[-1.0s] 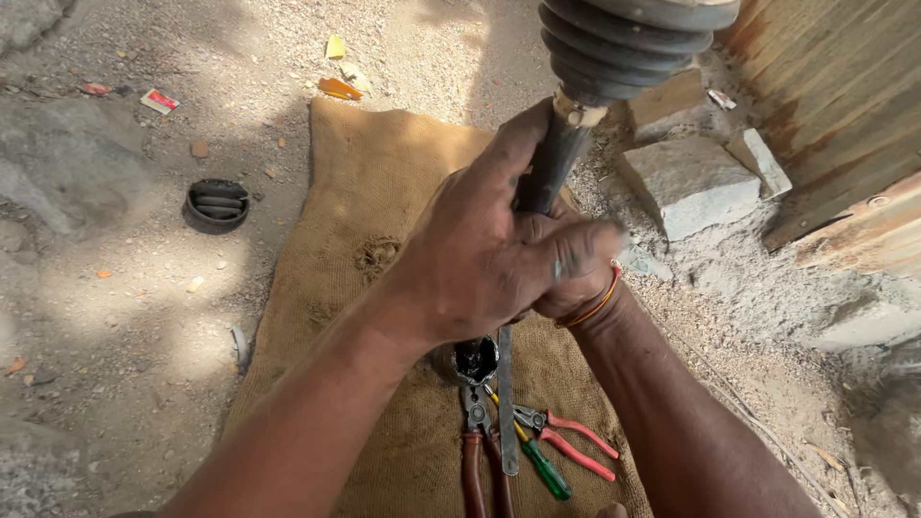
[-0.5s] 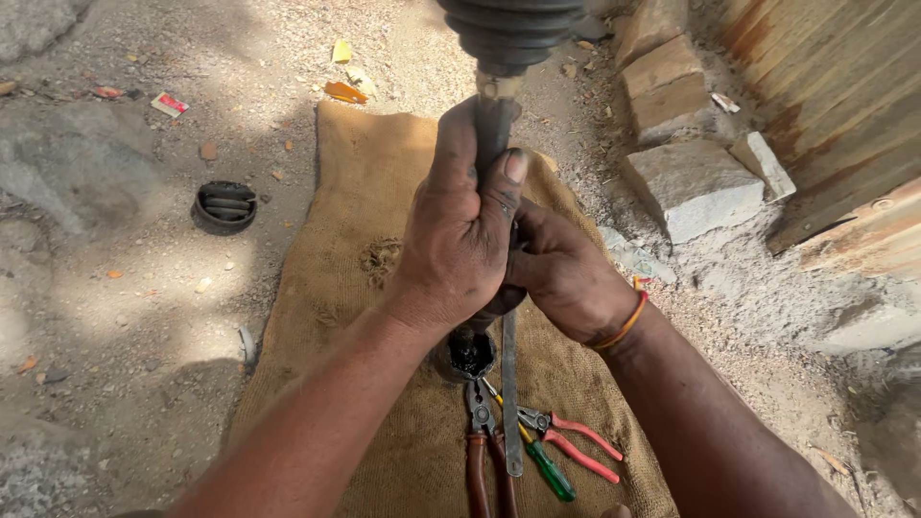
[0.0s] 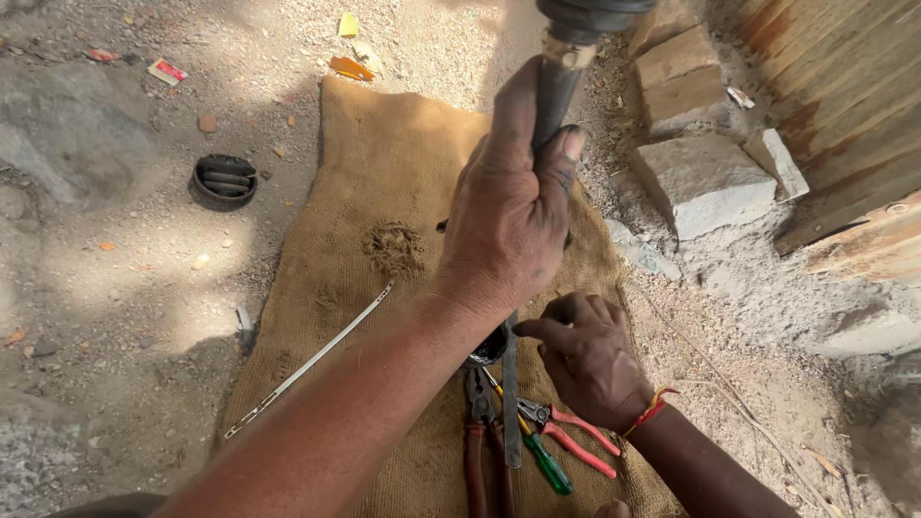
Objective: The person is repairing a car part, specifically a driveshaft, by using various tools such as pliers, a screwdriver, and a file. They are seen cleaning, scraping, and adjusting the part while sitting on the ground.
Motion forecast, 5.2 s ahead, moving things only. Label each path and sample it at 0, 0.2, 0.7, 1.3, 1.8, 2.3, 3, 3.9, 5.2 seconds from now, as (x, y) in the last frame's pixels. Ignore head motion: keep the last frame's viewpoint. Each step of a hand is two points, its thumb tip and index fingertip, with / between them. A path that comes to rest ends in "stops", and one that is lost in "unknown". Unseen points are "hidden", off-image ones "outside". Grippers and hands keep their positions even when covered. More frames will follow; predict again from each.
driveshaft with black rubber boot: (547, 137) (558, 146) (535, 139) (535, 145) (532, 148) (535, 149) (535, 150) (538, 149) (510, 155)
dark striped rag: (566, 239) (573, 253) (558, 245) (556, 249) (551, 252) (550, 252) (556, 253) (559, 252) (477, 279)
left hand: (570, 142)/(551, 64) (587, 152)/(559, 82) (567, 142)/(534, 67) (563, 151)/(536, 69) (559, 152)/(530, 70) (561, 158)/(536, 73) (564, 153)/(532, 67) (567, 153)/(541, 77) (516, 137)/(529, 146)
right hand: (548, 349)/(519, 332) (525, 349)/(488, 341) (513, 380)/(487, 360) (511, 397)/(494, 362) (462, 408)/(460, 365) (477, 406)/(463, 363) (488, 389)/(487, 364) (488, 378)/(495, 368) (557, 401)/(555, 328)

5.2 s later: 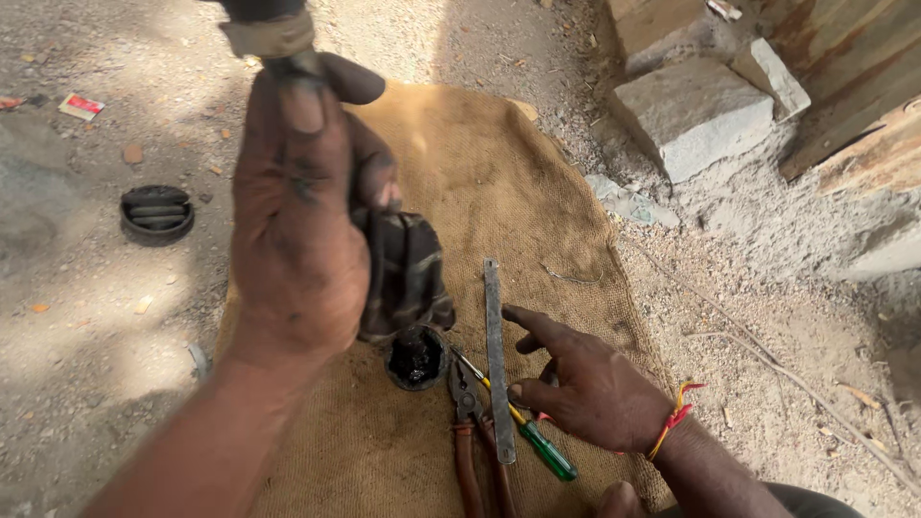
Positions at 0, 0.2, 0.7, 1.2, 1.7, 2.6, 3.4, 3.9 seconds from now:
driveshaft with black rubber boot: (328, 144) (343, 146) (519, 135) (548, 158) (593, 155) (556, 202) (551, 199) hidden
dark striped rag: (403, 273) (403, 278) (493, 279) (655, 250) (613, 242) (598, 263) (523, 294) (585, 298)
left hand: (308, 122)/(365, 125) (322, 132)/(377, 125) (547, 141)/(559, 159) outside/(581, 44) (725, 17)/(678, 48) (691, 23)/(597, 99) (665, 76)/(594, 158) unknown
right hand: (511, 390)/(507, 308) (486, 374)/(498, 274) (478, 324)/(460, 289) (727, 211)/(717, 216) (738, 208)/(718, 227) (677, 262)/(660, 266) (561, 320)/(577, 287) outside/(848, 495)

